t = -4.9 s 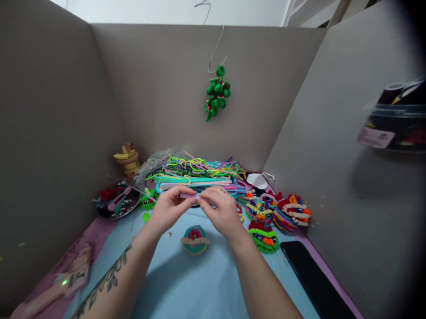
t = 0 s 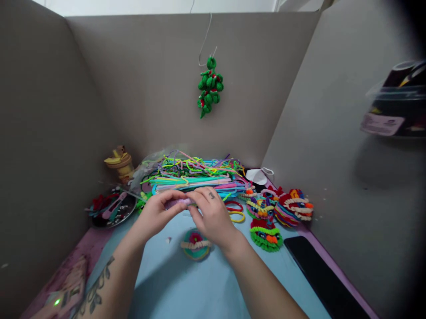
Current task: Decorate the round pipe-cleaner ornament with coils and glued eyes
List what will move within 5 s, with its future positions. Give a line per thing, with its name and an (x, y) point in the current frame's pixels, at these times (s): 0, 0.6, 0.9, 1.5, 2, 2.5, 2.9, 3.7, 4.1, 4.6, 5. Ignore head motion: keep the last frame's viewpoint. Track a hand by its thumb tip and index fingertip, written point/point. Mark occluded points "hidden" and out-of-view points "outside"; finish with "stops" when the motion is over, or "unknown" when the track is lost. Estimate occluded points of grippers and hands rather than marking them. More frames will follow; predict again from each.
lilac pipe-cleaner coil: (182, 203) (186, 202) (186, 202) (187, 204) (189, 203) (189, 202) (185, 202) (187, 204) (184, 201) (216, 217) (215, 232)
left hand: (187, 203)/(187, 199) (187, 202)/(190, 201) (187, 202)/(188, 203) (188, 204)/(190, 203) (187, 202)/(188, 205) (185, 201)/(186, 205) (187, 204)/(187, 199) (188, 205)/(188, 204) (186, 202)/(184, 194) (178, 248)/(182, 230) (198, 248)/(192, 236)
right hand: (191, 205)/(185, 195) (193, 203)/(189, 203) (194, 203)/(188, 203) (194, 203)/(189, 204) (192, 203)/(189, 204) (195, 202)/(191, 203) (194, 202)/(189, 202) (195, 201)/(191, 203) (197, 199)/(193, 198) (216, 224)/(218, 223) (215, 238)/(215, 238)

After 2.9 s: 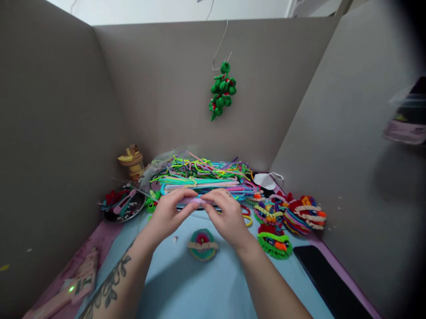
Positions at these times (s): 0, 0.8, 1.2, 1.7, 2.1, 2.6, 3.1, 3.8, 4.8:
lilac pipe-cleaner coil: (196, 201) (197, 203) (195, 200) (225, 218) (223, 233) (209, 220) (208, 235) (207, 238) (207, 241)
round teal pipe-cleaner ornament: (203, 245) (203, 245) (203, 245) (203, 245) (207, 241) (199, 224) (193, 222) (195, 222) (200, 225)
left hand: (198, 203)/(198, 199) (199, 204)/(199, 203) (197, 201)/(195, 193) (186, 247)/(190, 229) (205, 248)/(199, 236) (194, 222)/(191, 213) (196, 229)/(189, 213) (202, 235)/(194, 217) (206, 238)/(197, 221)
right hand: (204, 202)/(200, 201) (206, 201)/(201, 203) (208, 199)/(204, 198) (225, 225)/(227, 225) (223, 239)/(222, 240) (213, 226)/(210, 231) (213, 237)/(209, 236) (209, 243)/(208, 232) (209, 244)/(208, 241)

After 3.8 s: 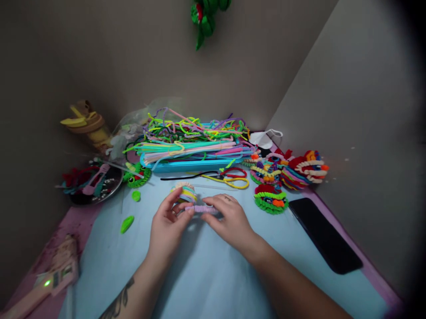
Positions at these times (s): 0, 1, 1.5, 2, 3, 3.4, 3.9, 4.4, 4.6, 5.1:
lilac pipe-cleaner coil: (201, 209) (201, 212) (194, 204) (194, 207) (197, 212) (196, 215) stops
round teal pipe-cleaner ornament: (185, 195) (192, 197) (177, 191) (181, 194) (189, 184) stops
left hand: (195, 209)/(183, 189) (199, 211)/(187, 193) (182, 202)/(167, 185) (186, 206)/(172, 188) (184, 207)/(184, 203) (199, 218)/(199, 212) (198, 215)/(197, 219) (197, 215)/(197, 221) (198, 218)/(198, 217) (197, 218)/(197, 213)
right hand: (203, 214)/(201, 203) (203, 214)/(201, 212) (212, 206)/(207, 201) (212, 204)/(208, 203) (208, 210)/(203, 209) (205, 215)/(203, 217) (205, 214)/(203, 216) (207, 214)/(203, 219) (206, 215)/(203, 215) (204, 215)/(200, 214)

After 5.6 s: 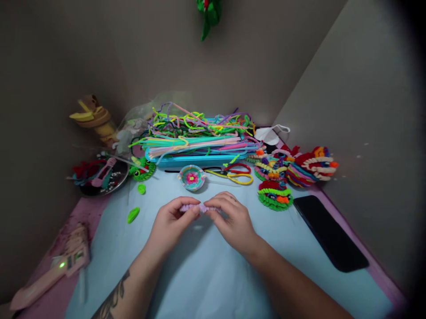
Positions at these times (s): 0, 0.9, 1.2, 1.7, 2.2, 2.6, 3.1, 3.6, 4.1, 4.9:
left hand: (199, 208)/(199, 205) (200, 209)/(200, 206) (200, 209)/(203, 210) (197, 207)/(200, 217) (194, 204)/(193, 221) (195, 205)/(195, 221) (199, 208)/(203, 214) (201, 213)/(202, 209) (197, 213)/(199, 207) (201, 210)/(199, 201)

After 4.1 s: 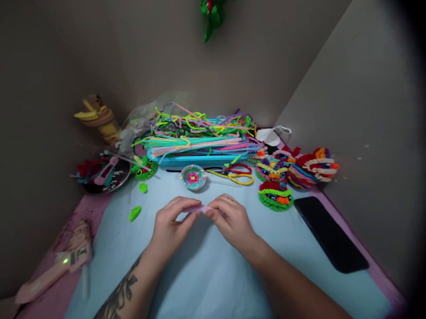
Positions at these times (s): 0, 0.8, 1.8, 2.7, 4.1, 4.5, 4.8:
lilac pipe-cleaner coil: (204, 209) (203, 208) (205, 209) (204, 211) (205, 202) stops
left hand: (198, 211)/(200, 206) (202, 208)/(201, 200) (199, 211)/(200, 206) (200, 214)/(201, 209) (192, 204)/(194, 200) (190, 202)/(188, 198) (194, 205)/(194, 202)
right hand: (207, 211)/(206, 212) (206, 211)/(207, 212) (207, 208)/(206, 209) (204, 213)/(202, 207) (211, 204)/(209, 199) (214, 201)/(211, 196) (211, 204)/(205, 202)

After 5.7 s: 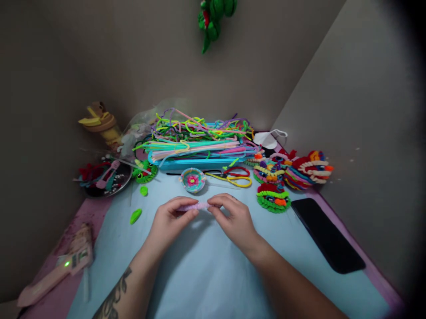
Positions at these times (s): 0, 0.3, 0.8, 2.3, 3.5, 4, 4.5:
lilac pipe-cleaner coil: (198, 206) (200, 203) (209, 194) (195, 213) (201, 206) (204, 207) (207, 209)
round teal pipe-cleaner ornament: (193, 181) (193, 181) (193, 181) (197, 197) (194, 194) (198, 197) (198, 197)
left hand: (198, 210)/(197, 204) (194, 206)/(193, 204) (190, 198)/(191, 190) (191, 200)/(190, 190) (196, 204)/(193, 197) (195, 203)/(190, 197) (195, 203)/(186, 190)
right hand: (212, 205)/(206, 205) (213, 204)/(208, 201) (219, 197)/(215, 194) (204, 214)/(203, 213) (200, 210)/(201, 206) (207, 209)/(201, 206) (207, 209)/(201, 207)

